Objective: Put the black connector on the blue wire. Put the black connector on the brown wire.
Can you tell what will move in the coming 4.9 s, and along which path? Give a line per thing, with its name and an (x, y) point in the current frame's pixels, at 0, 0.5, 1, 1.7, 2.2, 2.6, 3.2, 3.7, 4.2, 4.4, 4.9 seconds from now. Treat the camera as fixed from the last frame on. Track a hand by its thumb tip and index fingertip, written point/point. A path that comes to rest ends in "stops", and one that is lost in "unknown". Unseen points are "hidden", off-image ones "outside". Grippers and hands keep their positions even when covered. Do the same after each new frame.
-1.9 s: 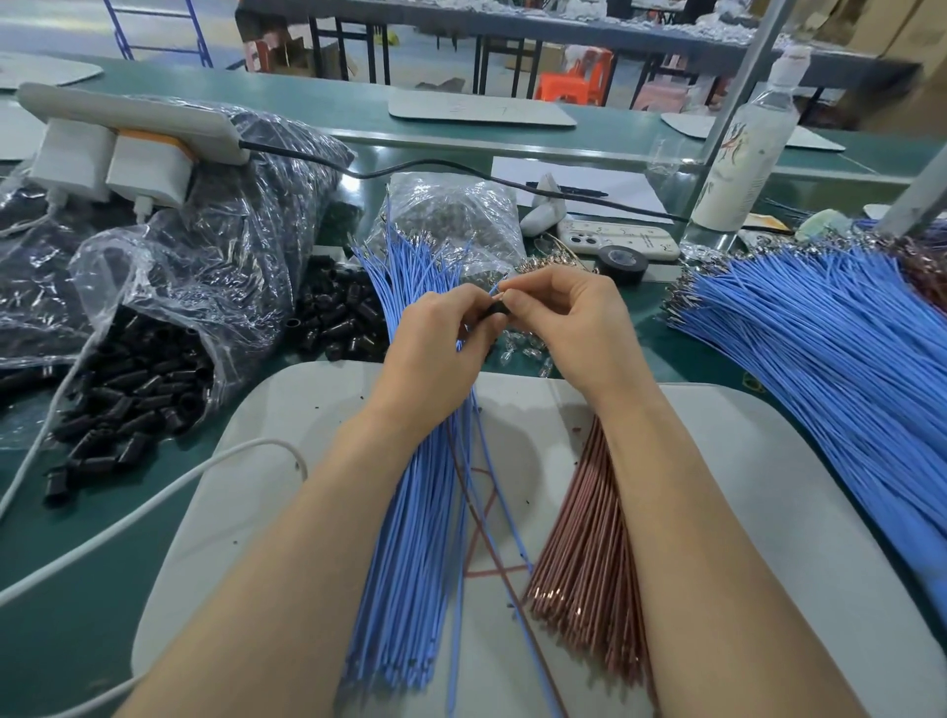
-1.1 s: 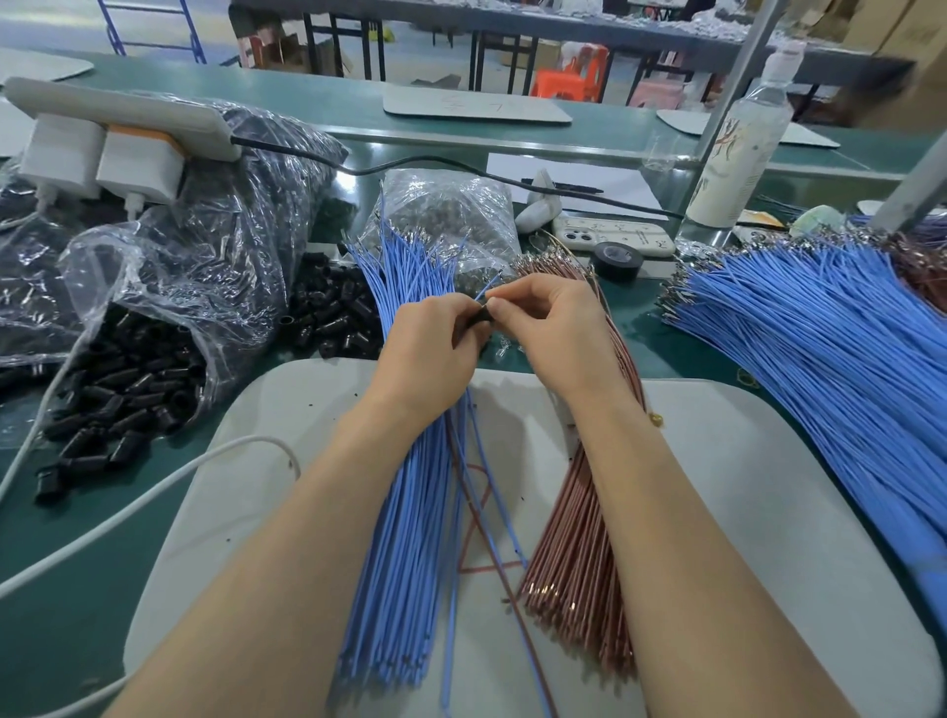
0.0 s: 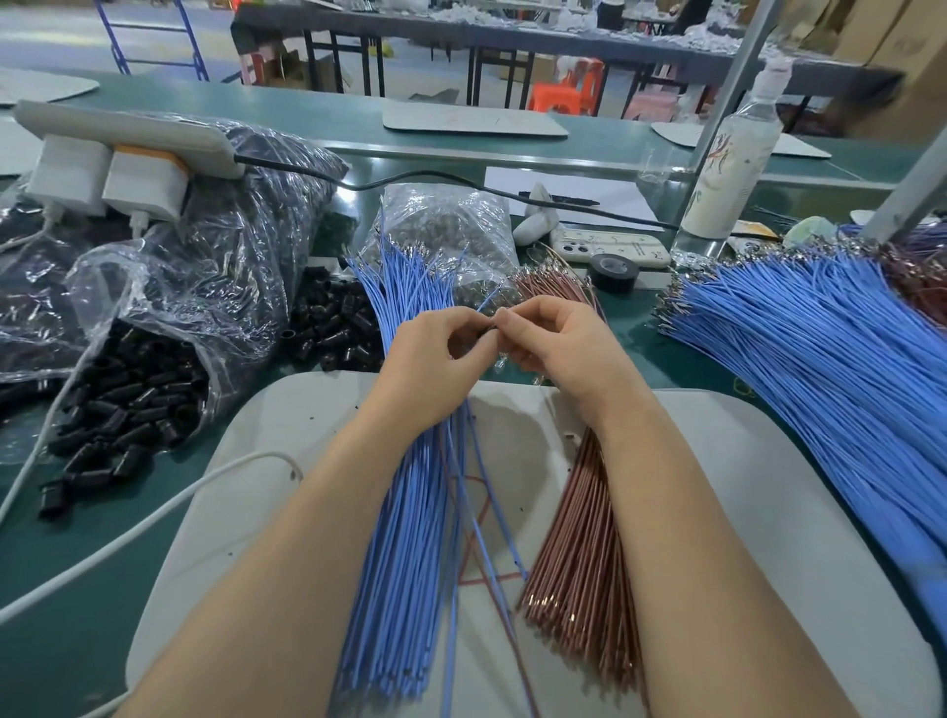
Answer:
black connector: (485, 329) (483, 284) (543, 9) (674, 302) stops
blue and brown wire pair: (473, 533) (448, 517) (816, 308) (757, 414) (783, 493) stops
black connector: hidden hidden hidden hidden hidden hidden (453, 309) (425, 285) (450, 283) (484, 316) (487, 311)
blue wire: hidden hidden hidden hidden hidden hidden hidden (475, 339) (507, 317) (546, 292) (553, 281)
left hand: (497, 331)/(505, 338) (491, 298)/(496, 284) outside/(585, 26) (710, 353)/(713, 361) (625, 193)/(634, 197) (338, 259)/(349, 252) (456, 294)/(462, 302) (428, 276)/(431, 277) (466, 296)/(461, 288) (495, 323)/(490, 317) (485, 328)/(498, 308)
right hand: (494, 314)/(494, 326) (516, 284)/(481, 316) (681, 271)/(653, 281) (745, 413)/(740, 402) (583, 290)/(577, 309) (486, 354)/(477, 344) (459, 334)/(460, 282) (433, 360)/(460, 354) (549, 271)/(548, 270) (615, 265)/(610, 265) (572, 270)/(564, 272)

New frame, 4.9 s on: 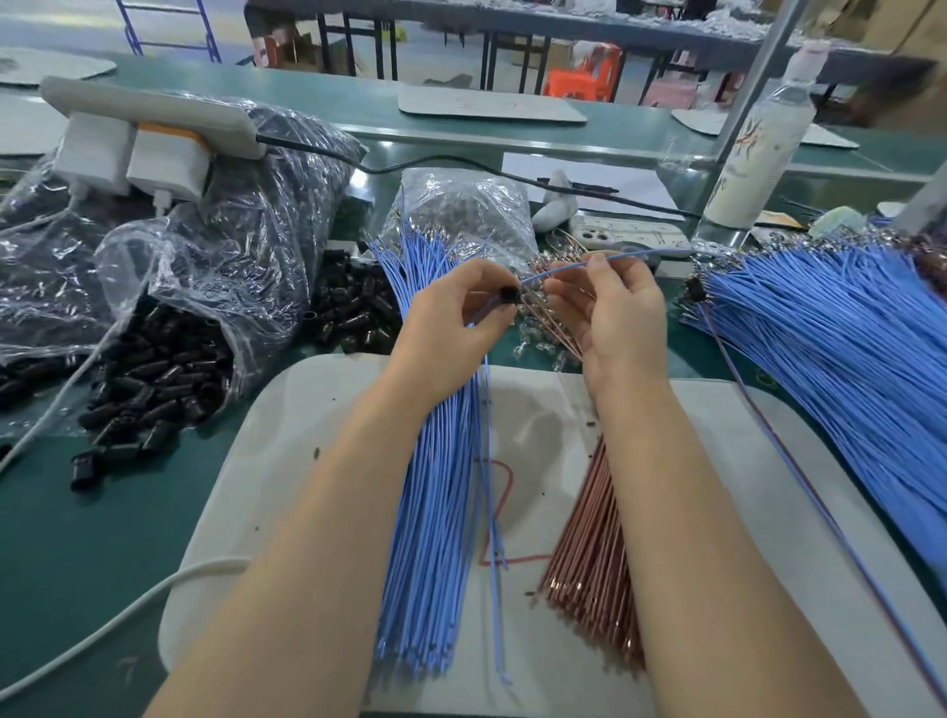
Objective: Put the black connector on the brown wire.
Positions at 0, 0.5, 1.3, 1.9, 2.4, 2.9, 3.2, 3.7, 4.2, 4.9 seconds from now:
black connector: (509, 295) (517, 301) (496, 279) (480, 298) (477, 299) (492, 300) (488, 294) (481, 286) hidden hidden
blue wire: (577, 265) (595, 270) (602, 269) (614, 257) (615, 266) (622, 263) (647, 291) (629, 254) (629, 258) (649, 277)
left hand: (507, 312)/(521, 292) (514, 312)/(529, 296) (509, 291)/(499, 279) (489, 302)/(480, 296) (464, 290)/(489, 283) (497, 278)/(503, 290) (495, 271)/(501, 280) (479, 291)/(485, 235) (495, 266)/(499, 289) (492, 274)/(499, 280)
right hand: (596, 255)/(589, 256) (549, 269)/(551, 266) (586, 260)/(581, 264) (593, 245)/(587, 247) (599, 251)/(593, 254) (574, 249)/(571, 256) (572, 256)/(562, 262) (584, 246)/(567, 262) (574, 248)/(557, 262) (570, 250)/(556, 264)

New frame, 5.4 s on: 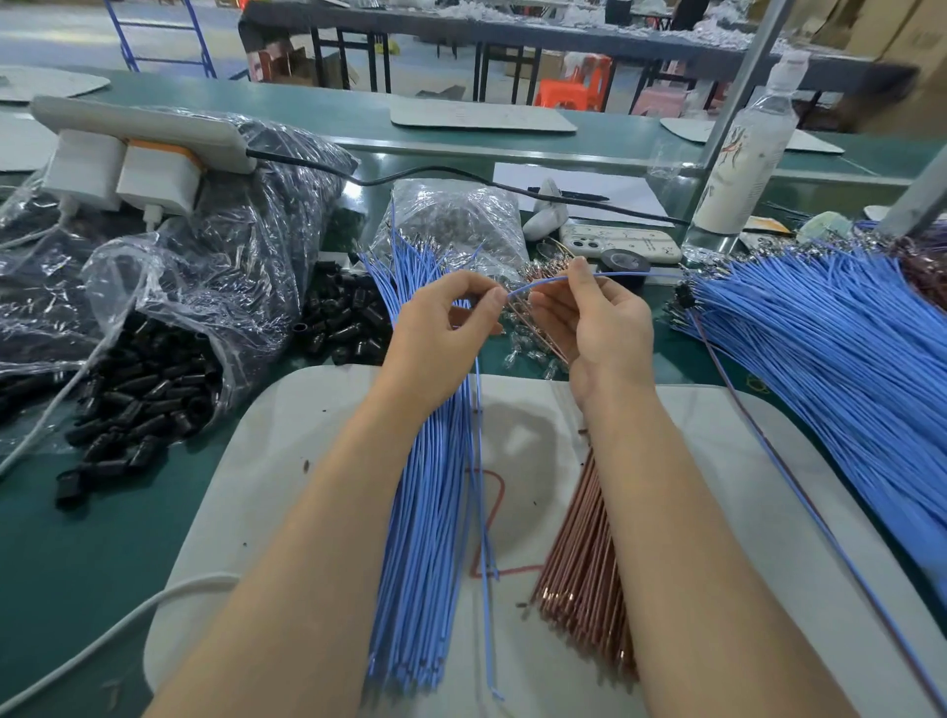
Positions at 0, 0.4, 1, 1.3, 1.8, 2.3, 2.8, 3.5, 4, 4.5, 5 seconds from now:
black connector: (473, 301) (463, 305) (483, 308) (492, 309) (481, 320) (483, 317) (486, 313) (479, 308) (480, 315) (476, 315) (481, 292)
blue wire: (621, 274) (621, 274) (603, 256) (613, 262) (624, 268) (642, 277) (655, 295) (653, 309) (655, 356) (662, 360) (662, 288)
left hand: (500, 289)/(509, 297) (468, 293)/(489, 279) (483, 315)/(489, 302) (496, 316)/(497, 306) (480, 298)/(497, 306) (491, 289)/(507, 302) (496, 288)/(513, 296) (484, 293)/(495, 299) (487, 293)/(500, 297) (489, 289)/(501, 295) (472, 300)/(472, 270)
right hand: (570, 260)/(553, 279) (590, 257)/(564, 264) (566, 249)/(543, 269) (574, 250)/(546, 264) (580, 252)/(553, 265) (575, 255)/(548, 266) (570, 260)/(545, 266) (522, 270)/(520, 274) (510, 281)/(505, 293) (515, 274)/(507, 287) (554, 257)/(548, 275)

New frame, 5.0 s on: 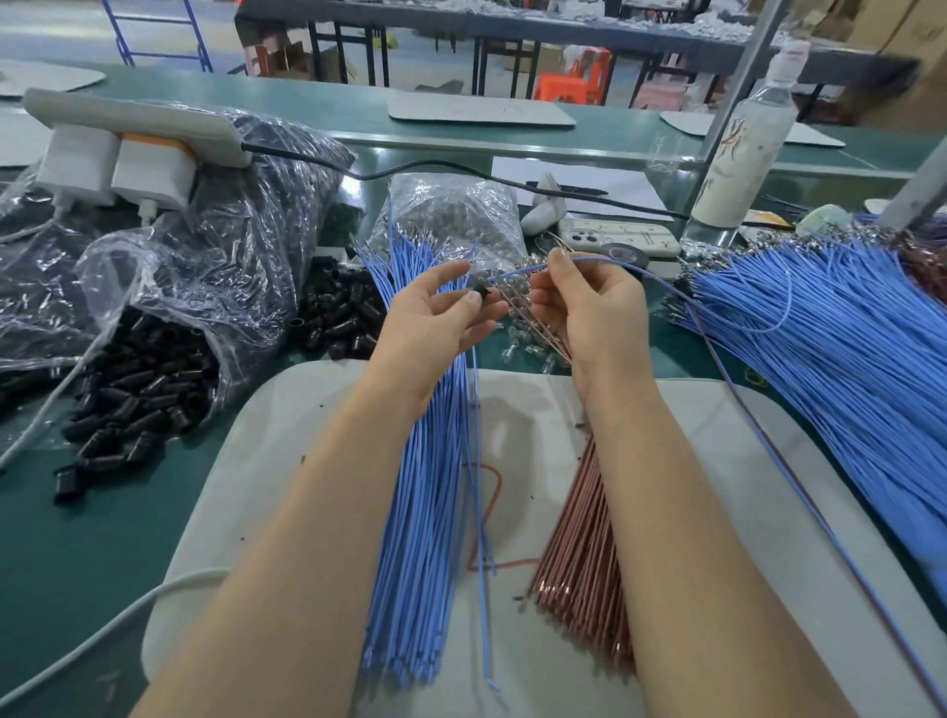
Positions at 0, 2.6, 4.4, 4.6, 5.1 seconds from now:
black connector: (478, 286) (483, 277) (464, 270) (453, 265) (431, 259)
blue wire: (658, 281) (512, 488) (517, 485) (516, 486) (463, 478)
left hand: (469, 294)/(468, 264) (487, 284)/(484, 270) (469, 272)/(463, 270) (459, 267)/(456, 267) (433, 258)/(434, 256)
right hand: (551, 250)/(545, 268) (486, 304)/(485, 316) (468, 333)/(463, 337) (458, 337)/(455, 345) (537, 341)/(555, 328)

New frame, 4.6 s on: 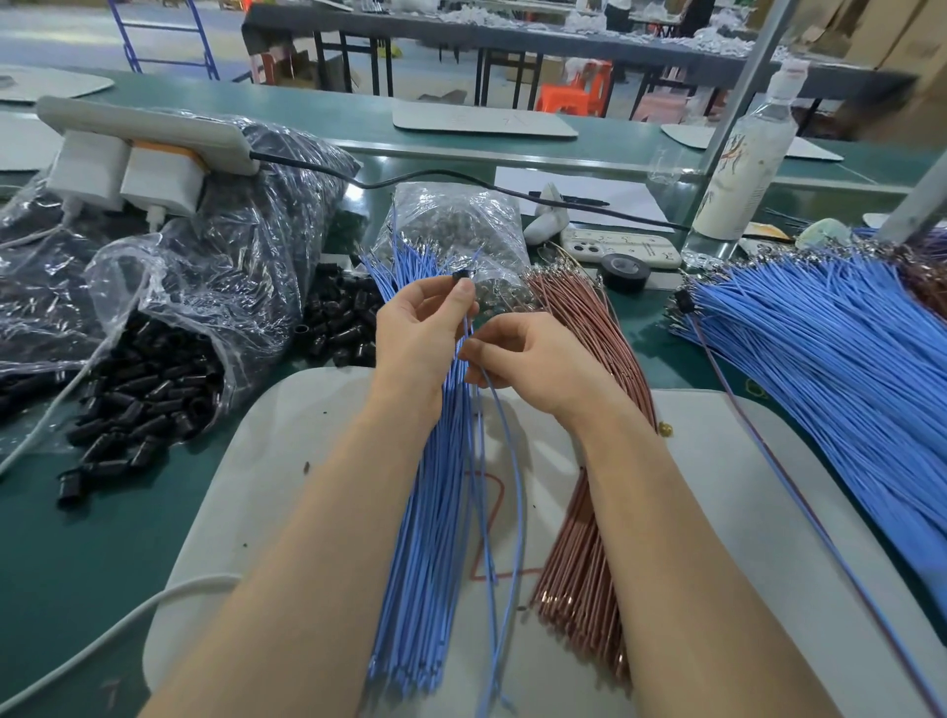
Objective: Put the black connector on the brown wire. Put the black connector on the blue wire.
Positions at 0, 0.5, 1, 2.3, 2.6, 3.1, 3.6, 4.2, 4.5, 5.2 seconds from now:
black connector: (460, 275) (438, 268) (463, 277) (458, 260) (505, 287) (521, 298) (516, 307) (507, 315) (511, 317) (496, 274)
blue wire: (521, 496) (467, 487) (474, 490) (487, 479) (502, 488) (500, 489) (487, 498) (467, 510) stops
brown wire: hidden (572, 346) (580, 325) (571, 248) (654, 252) (653, 242) (642, 236) (641, 225) (633, 222) (470, 427)
left hand: (466, 277)/(464, 278) (440, 268)/(441, 266) (467, 279)/(471, 293) (465, 273)/(463, 269) (507, 299)/(519, 299) (524, 309)/(525, 305) (519, 322)/(526, 313) (513, 322)/(515, 316) (517, 323)/(515, 312) (501, 284)/(504, 284)
right hand: (464, 346)/(461, 355) (542, 351)/(559, 338) (575, 311)/(570, 324) (594, 250)/(586, 255) (620, 256)/(621, 260) (612, 260)/(608, 258) (571, 271)/(564, 269) (585, 249)/(561, 269) (570, 255)/(555, 274) (500, 268)/(488, 262)

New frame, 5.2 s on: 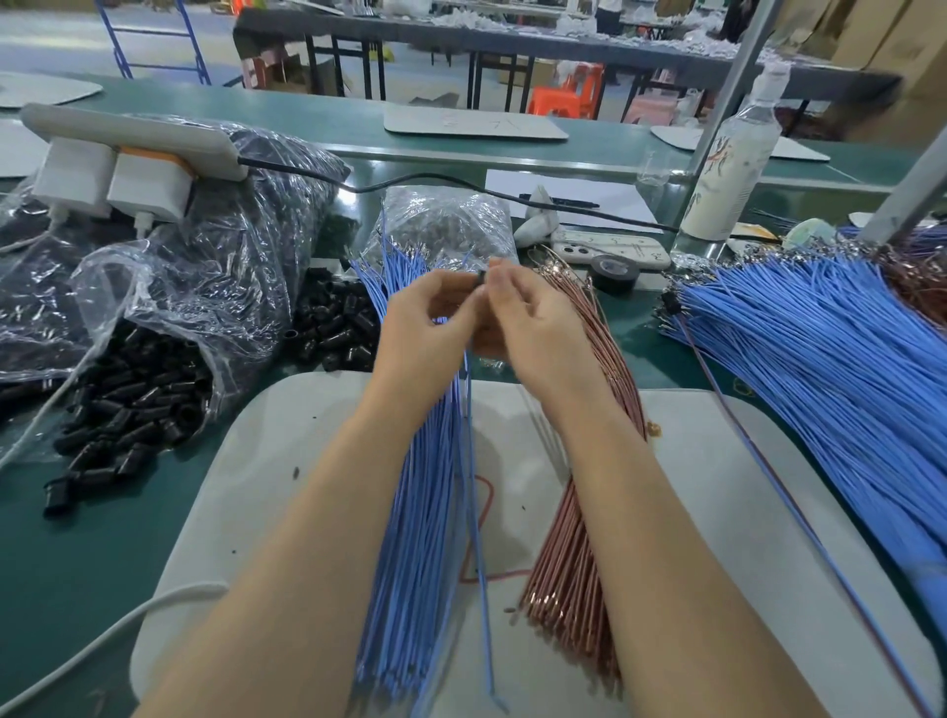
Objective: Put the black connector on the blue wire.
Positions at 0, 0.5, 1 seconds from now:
black connector: (482, 277) (470, 279) (458, 281)
blue wire: (456, 511) (431, 491) (430, 486)
brown wire: (459, 429) (433, 425) (446, 427)
left hand: (488, 287)/(491, 286) (448, 290)/(466, 295) (464, 296)/(476, 290)
right hand: (487, 271)/(475, 265) (419, 337)/(397, 292) (454, 308)/(464, 326)

